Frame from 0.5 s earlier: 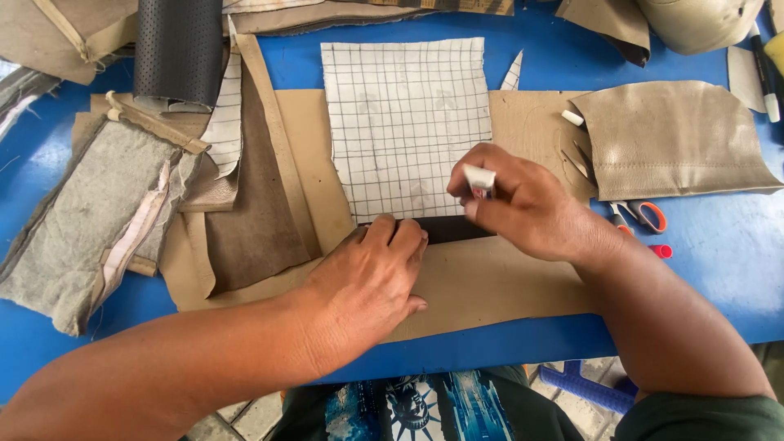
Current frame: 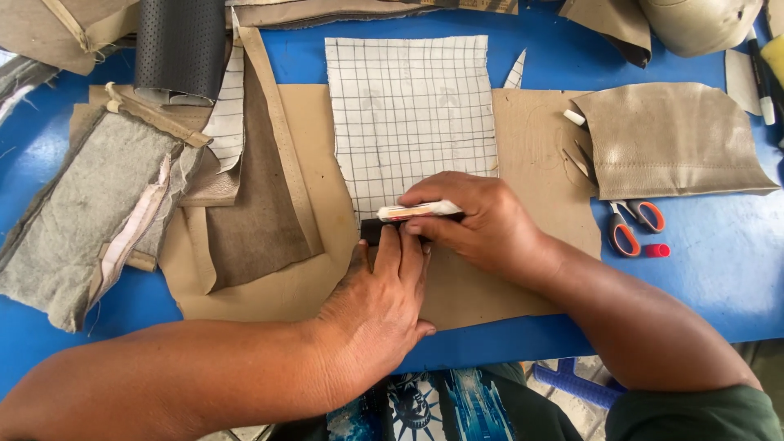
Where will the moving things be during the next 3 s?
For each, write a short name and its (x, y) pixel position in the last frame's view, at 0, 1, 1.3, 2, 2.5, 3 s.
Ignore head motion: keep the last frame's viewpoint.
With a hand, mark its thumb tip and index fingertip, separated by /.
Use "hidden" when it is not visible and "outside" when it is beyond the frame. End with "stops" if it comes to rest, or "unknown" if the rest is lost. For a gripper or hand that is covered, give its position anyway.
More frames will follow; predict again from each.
small white glue tube: (420, 211) (500, 219) (487, 198) (508, 159) (455, 159) (433, 163)
left hand: (437, 326)/(420, 236) (433, 292)/(427, 224) (401, 219)/(394, 207) (441, 294)/(430, 213) (439, 293)/(426, 217) (449, 293)/(420, 224)
right hand: (410, 227)/(403, 198) (468, 236)/(455, 221) (456, 210)/(466, 201) (493, 170)/(476, 143) (425, 183)/(426, 159) (411, 181)/(411, 174)

